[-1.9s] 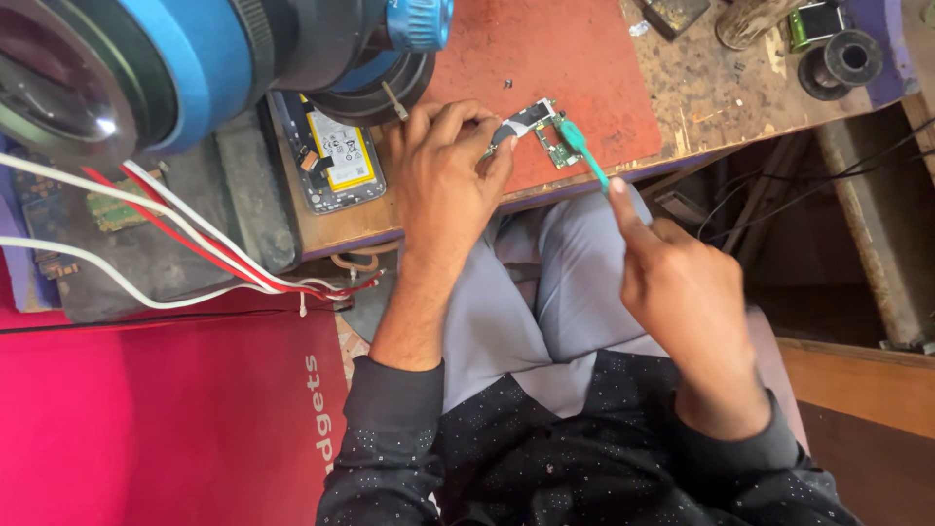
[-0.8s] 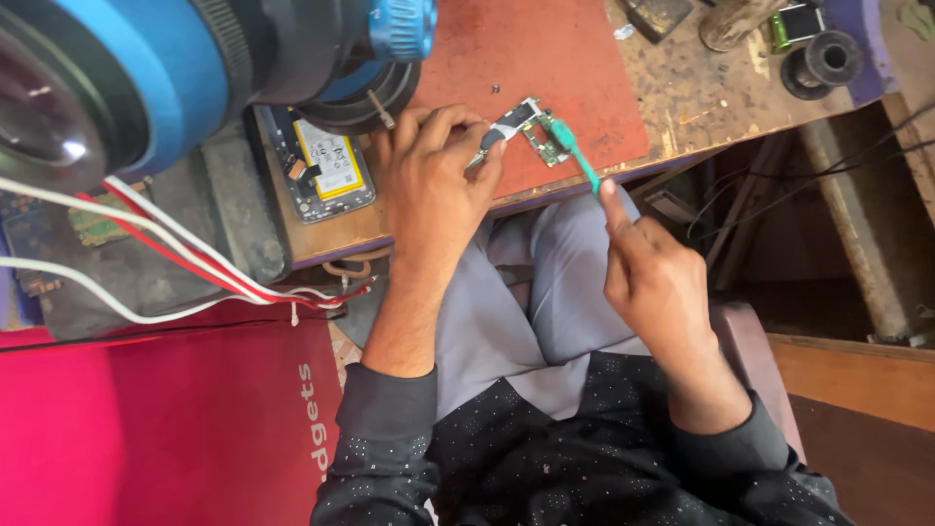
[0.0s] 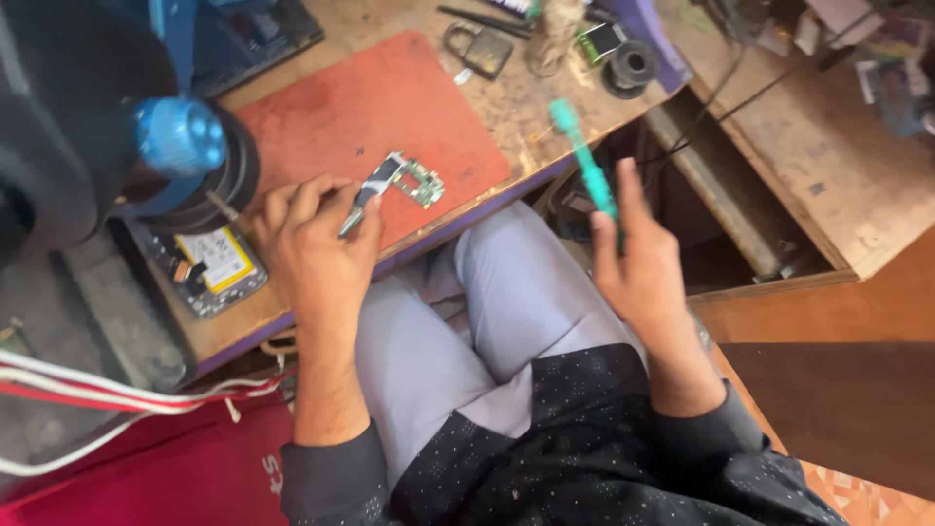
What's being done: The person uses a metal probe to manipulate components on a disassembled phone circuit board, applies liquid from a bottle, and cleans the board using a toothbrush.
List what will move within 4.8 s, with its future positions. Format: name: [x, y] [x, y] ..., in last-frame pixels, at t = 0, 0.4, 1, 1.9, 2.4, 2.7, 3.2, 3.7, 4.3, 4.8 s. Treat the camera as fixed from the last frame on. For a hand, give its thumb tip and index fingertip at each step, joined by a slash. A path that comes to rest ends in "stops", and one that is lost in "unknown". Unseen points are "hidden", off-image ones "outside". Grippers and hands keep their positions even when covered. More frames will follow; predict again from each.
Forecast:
green toothbrush: [593, 175] outside [592, 153] [454, 227] [438, 220] [437, 217] [425, 186] [434, 201] [425, 189] [461, 210]
right hand: [601, 219]/[617, 172] outside [613, 190]/[603, 168] [494, 275]/[470, 234] [480, 272]/[454, 231] [481, 272]/[453, 228] [458, 248]/[434, 200] [468, 259]/[446, 214] [464, 250]/[440, 202] [490, 274]/[473, 227]

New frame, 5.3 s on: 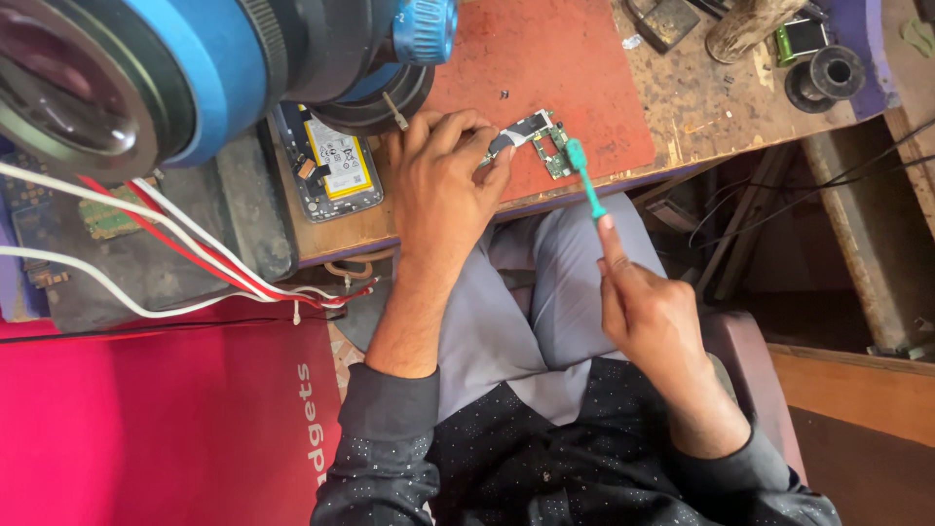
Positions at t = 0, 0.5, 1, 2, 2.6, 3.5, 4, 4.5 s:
green toothbrush: [593, 200] [600, 204] [574, 202] [580, 216] [581, 209] [574, 195] [564, 180] [552, 163]
right hand: [602, 271]/[603, 219] [611, 268]/[612, 218] [585, 274]/[585, 219] [610, 284]/[595, 229] [608, 279]/[598, 226] [600, 267]/[591, 215] [586, 247]/[578, 194] [579, 236]/[570, 182]

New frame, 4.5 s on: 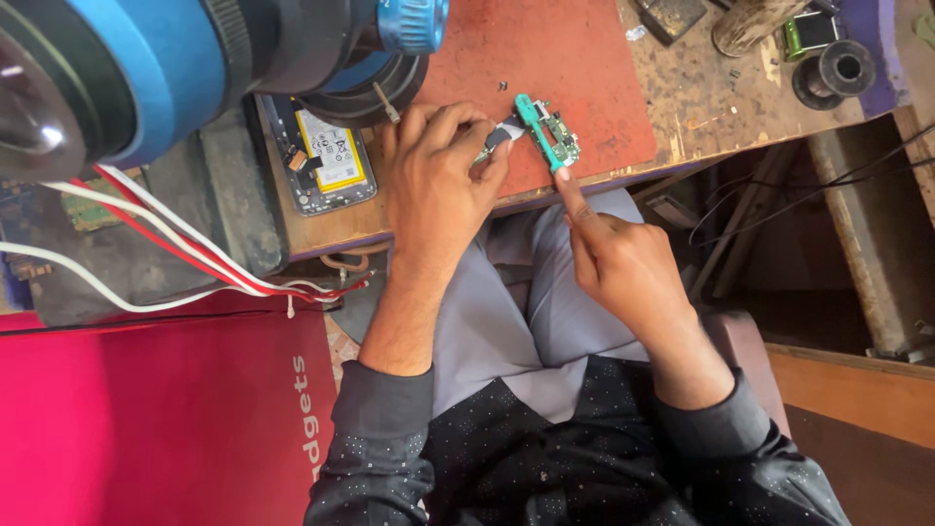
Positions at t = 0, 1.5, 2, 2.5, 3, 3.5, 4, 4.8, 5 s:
green toothbrush: [549, 155] [592, 208] [604, 210] [576, 199] [597, 191] [598, 193] [582, 169] [559, 177] [557, 168]
right hand: [576, 230]/[567, 174] [612, 277]/[607, 225] [615, 271]/[612, 222] [589, 264]/[590, 212] [603, 260]/[610, 206] [608, 260]/[610, 211] [595, 235]/[594, 183] [577, 251]/[572, 194] [579, 239]/[570, 183]

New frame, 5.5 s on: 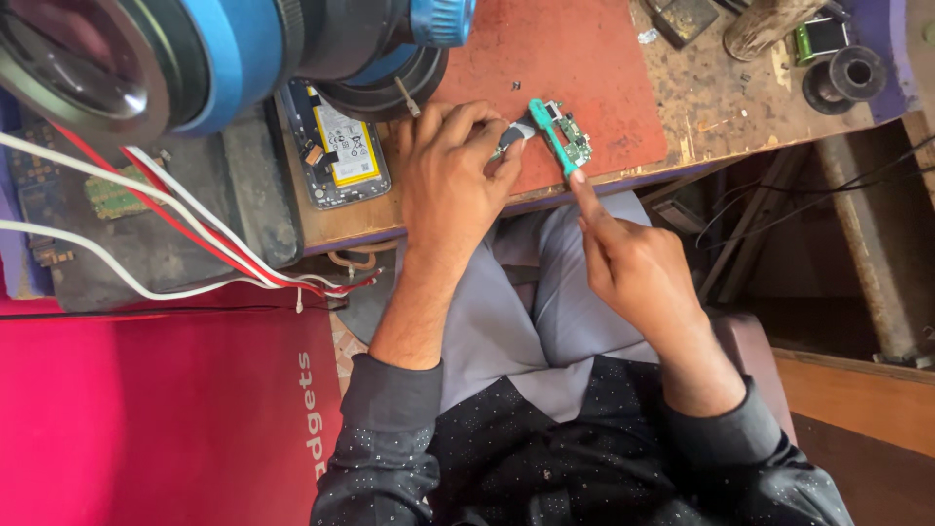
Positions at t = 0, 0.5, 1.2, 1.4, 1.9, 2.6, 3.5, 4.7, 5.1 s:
green toothbrush: [564, 159] [569, 167] [571, 164] [603, 220] [589, 186] [597, 190] [589, 149] [607, 194] [582, 133]
right hand: [585, 230]/[578, 176] [589, 240]/[585, 187] [588, 236]/[583, 181] [618, 285]/[614, 230] [606, 254]/[602, 200] [611, 254]/[607, 199] [604, 220]/[599, 163] [607, 265]/[613, 211] [590, 210]/[596, 152]

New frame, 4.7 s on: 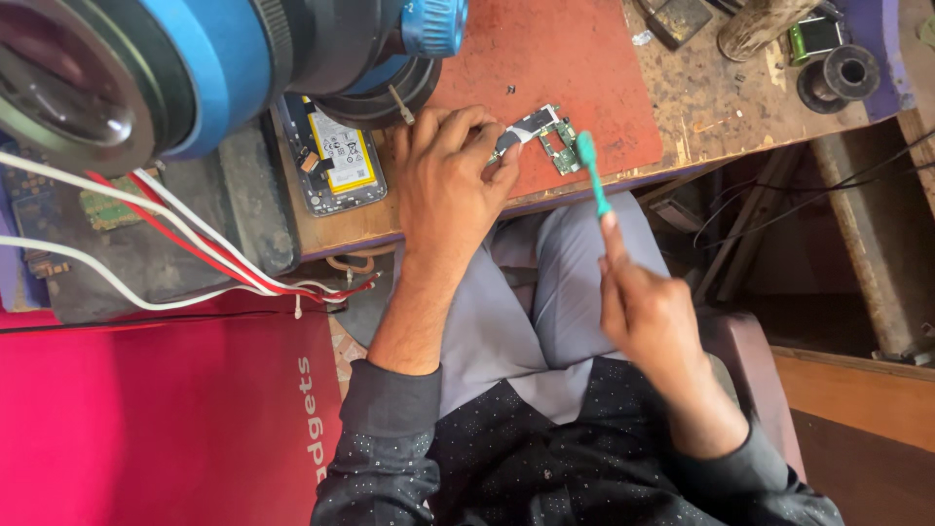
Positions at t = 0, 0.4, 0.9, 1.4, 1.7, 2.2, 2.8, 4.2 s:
green toothbrush: [600, 197] [574, 139] [576, 149] [571, 156] [545, 166] [519, 177] [466, 218] [470, 243]
L-shaped phone circuit board: [522, 130] [524, 134] [526, 136] [514, 141] [505, 142] [507, 142] [499, 145] [496, 144]
left hand: [515, 150]/[498, 137] [518, 150]/[502, 137] [518, 152]/[502, 139] [505, 160]/[494, 115] [477, 180]/[470, 97] [458, 185]/[448, 104] [447, 214]/[409, 118] [443, 224]/[404, 113]
right hand: [602, 267]/[607, 214] [584, 214]/[588, 157] [585, 223]/[584, 168] [577, 241]/[573, 179] [562, 244]/[555, 187] [540, 248]/[531, 190] [504, 283]/[483, 230] [507, 319]/[486, 260]

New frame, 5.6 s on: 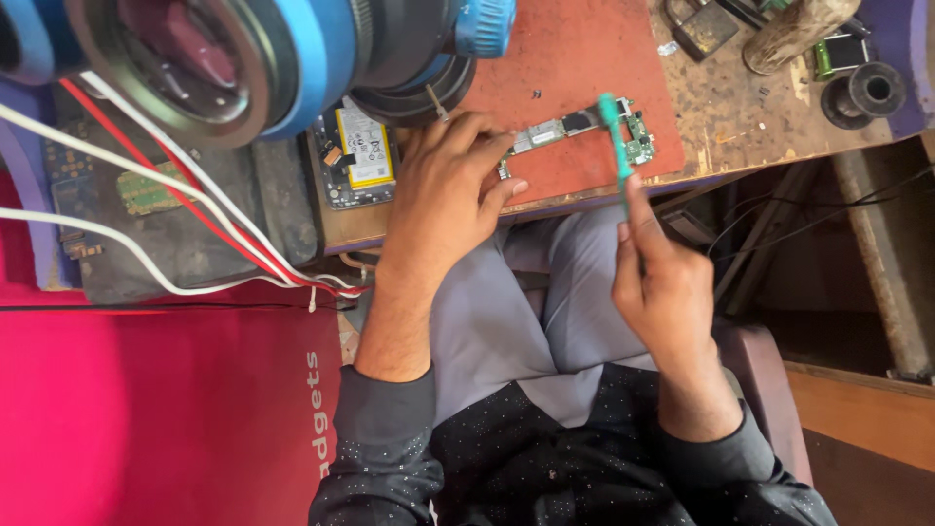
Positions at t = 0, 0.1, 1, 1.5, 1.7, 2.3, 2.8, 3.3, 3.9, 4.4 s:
green toothbrush: [622, 161] [602, 164] [625, 181] [618, 161] [658, 153] [663, 203] [646, 197] [624, 169] [638, 146] [659, 204]
L-shaped phone circuit board: [562, 127] [566, 126] [572, 144] [566, 143] [583, 172] stops
left hand: [522, 187]/[509, 137] [523, 185]/[512, 147] [524, 186]/[504, 156] [526, 205]/[524, 183] [514, 203]/[524, 167] [547, 196]/[539, 176] stops
right hand: [619, 233]/[626, 178] [610, 236]/[615, 179] [630, 239]/[638, 190] [623, 229]/[629, 176] [661, 218]/[670, 165] [675, 272]/[673, 220] [648, 272]/[657, 216] [629, 241]/[635, 185] [639, 222]/[642, 168] [660, 274]/[669, 222]

